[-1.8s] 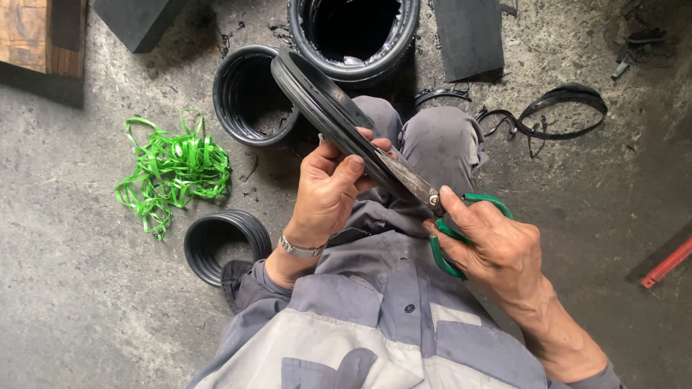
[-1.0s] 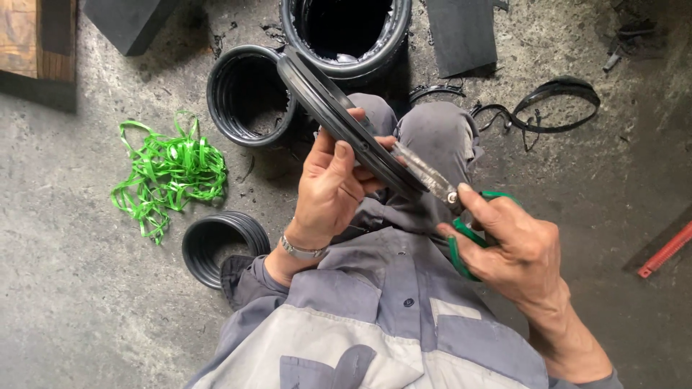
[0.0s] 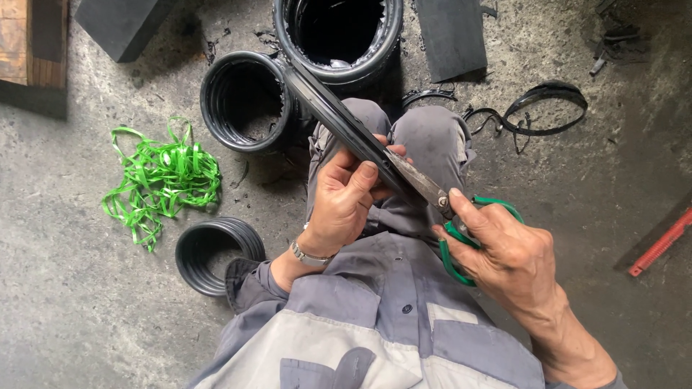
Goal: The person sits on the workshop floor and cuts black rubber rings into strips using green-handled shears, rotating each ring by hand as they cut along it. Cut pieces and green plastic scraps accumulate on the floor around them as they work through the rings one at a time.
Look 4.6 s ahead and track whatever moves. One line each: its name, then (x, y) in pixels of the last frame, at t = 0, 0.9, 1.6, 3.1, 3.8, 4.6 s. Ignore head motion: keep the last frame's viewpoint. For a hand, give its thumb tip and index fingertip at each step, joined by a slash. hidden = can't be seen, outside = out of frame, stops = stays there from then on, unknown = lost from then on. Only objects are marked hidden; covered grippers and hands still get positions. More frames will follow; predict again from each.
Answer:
black rubber ring: (353, 132) (358, 145) (314, 126) (323, 132) (339, 143) (319, 127)
green-handled shears: (443, 202) (417, 183) (417, 197) (413, 197) (439, 169) (417, 190)
left hand: (368, 164)/(381, 140) (370, 173)/(359, 116) (293, 135)/(316, 115) (334, 164)/(349, 142) (319, 150)/(351, 136) (308, 136)/(330, 116)
right hand: (439, 235)/(454, 192) (412, 219)/(423, 172) (414, 223)/(425, 184) (415, 229)/(421, 184) (425, 206)/(446, 163) (414, 221)/(426, 177)

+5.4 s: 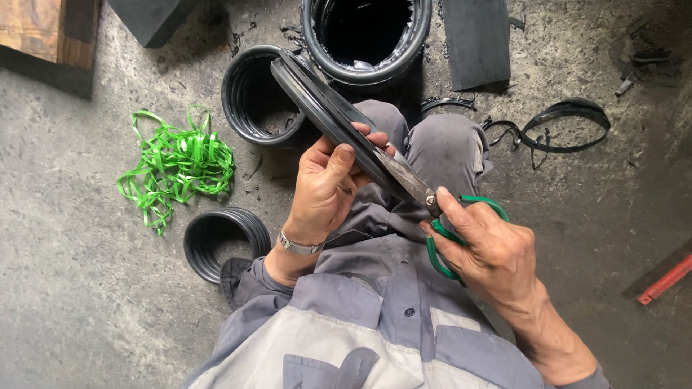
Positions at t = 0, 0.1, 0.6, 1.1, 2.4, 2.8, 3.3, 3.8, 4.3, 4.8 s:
black rubber ring: (342, 126) (341, 129) (342, 135) (366, 140) (352, 136) (362, 139) (354, 144) (341, 134) (344, 135) (342, 141)
green-handled shears: (430, 201) (430, 202) (429, 203) (437, 180) (439, 206) (439, 201) (462, 183) (436, 206) stops
left hand: (343, 147)/(362, 128) (345, 149)/(364, 130) (362, 167)/(380, 146) (363, 173)/(373, 137) (354, 154)/(371, 135) (379, 174)/(390, 157) (328, 149)/(359, 138) (344, 152)/(362, 130) (352, 161)/(371, 140) (360, 169)/(376, 149)
right hand: (427, 232)/(440, 190) (426, 232)/(438, 190) (426, 234)/(438, 191) (428, 217)/(444, 169) (435, 237)/(448, 195) (435, 234)/(450, 190) (445, 218)/(469, 174) (432, 235)/(446, 194) (433, 235)/(444, 194) (430, 238)/(439, 197)

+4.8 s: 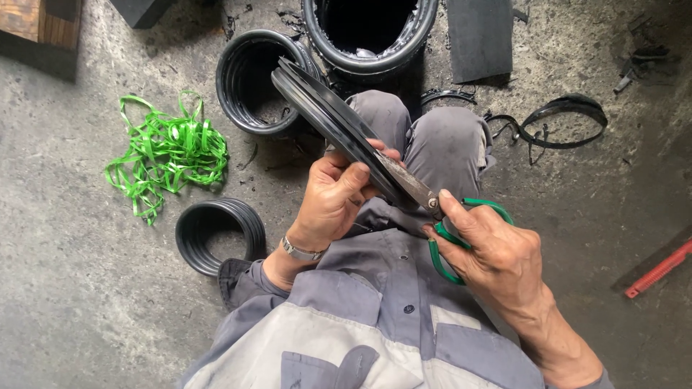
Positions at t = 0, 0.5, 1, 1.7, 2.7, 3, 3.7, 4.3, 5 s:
black rubber ring: (343, 134) (360, 141) (345, 123) (340, 127) (358, 140) (356, 141) (363, 139) (361, 140) (381, 144)
green-handled shears: (432, 203) (439, 187) (466, 186) (432, 200) (430, 192) (465, 184) (449, 207) (444, 209) (454, 180)
left hand: (360, 163)/(377, 143) (409, 202)/(416, 188) (318, 127)/(341, 107) (319, 133)/(342, 113) (376, 180)/(384, 161) (364, 167)/(371, 135) (382, 176)/(391, 148) (391, 189)/(399, 162) (424, 224)/(437, 184)
right hand: (430, 235)/(442, 194) (435, 220)/(450, 174) (444, 220)/(472, 176) (429, 228)/(443, 189) (427, 224)/(439, 181) (447, 217)/(472, 171) (446, 238)/(461, 194) (441, 241)/(454, 199) (446, 222)/(462, 173)

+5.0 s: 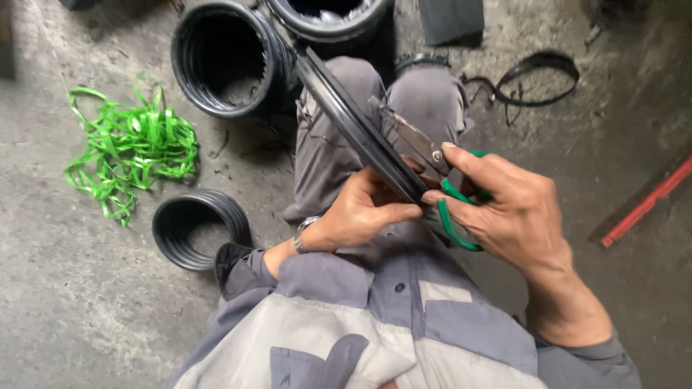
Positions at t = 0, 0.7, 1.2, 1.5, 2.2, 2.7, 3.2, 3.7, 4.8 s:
black rubber ring: (360, 128) (317, 100) (323, 113) (326, 114) (331, 118) (338, 123) (360, 132) (325, 110) (354, 114)
green-handled shears: (438, 159) (437, 167) (426, 180) (429, 181) (429, 179) (432, 178) (439, 167) (433, 176) (440, 164)
left hand: (411, 207)/(421, 165) (262, 83)/(298, 69) (298, 108)/(324, 87) (305, 113)/(330, 94) (324, 127)/(342, 105) (353, 145)/(367, 122) (384, 170)/(387, 126) (284, 103)/(303, 79) (364, 145)/(376, 121)
right hand: (432, 203)/(445, 151) (426, 196)/(446, 152) (424, 209)/(437, 166) (426, 209)/(440, 166) (427, 210)/(438, 167) (430, 213)/(442, 168) (433, 205)/(449, 155) (425, 202)/(444, 158) (437, 195)/(447, 162)

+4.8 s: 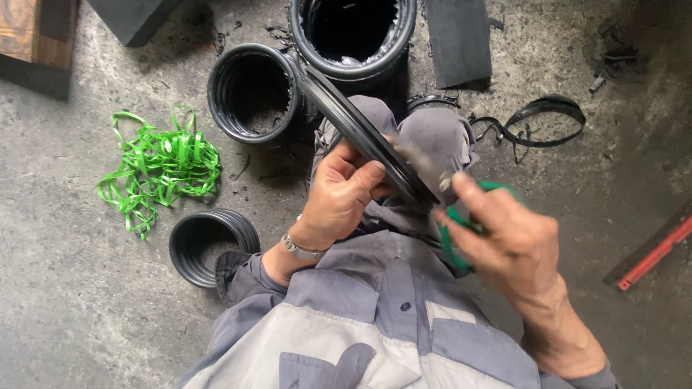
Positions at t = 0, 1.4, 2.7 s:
black rubber ring: (368, 138) (360, 145) (332, 141)
green-handled shears: (446, 187) (444, 210) (460, 195)
left hand: (376, 166)/(387, 145) (372, 171)/(381, 148) (317, 138)/(345, 119)
right hand: (442, 216)/(452, 184) (440, 243)/(453, 200) (440, 227)/(464, 182)

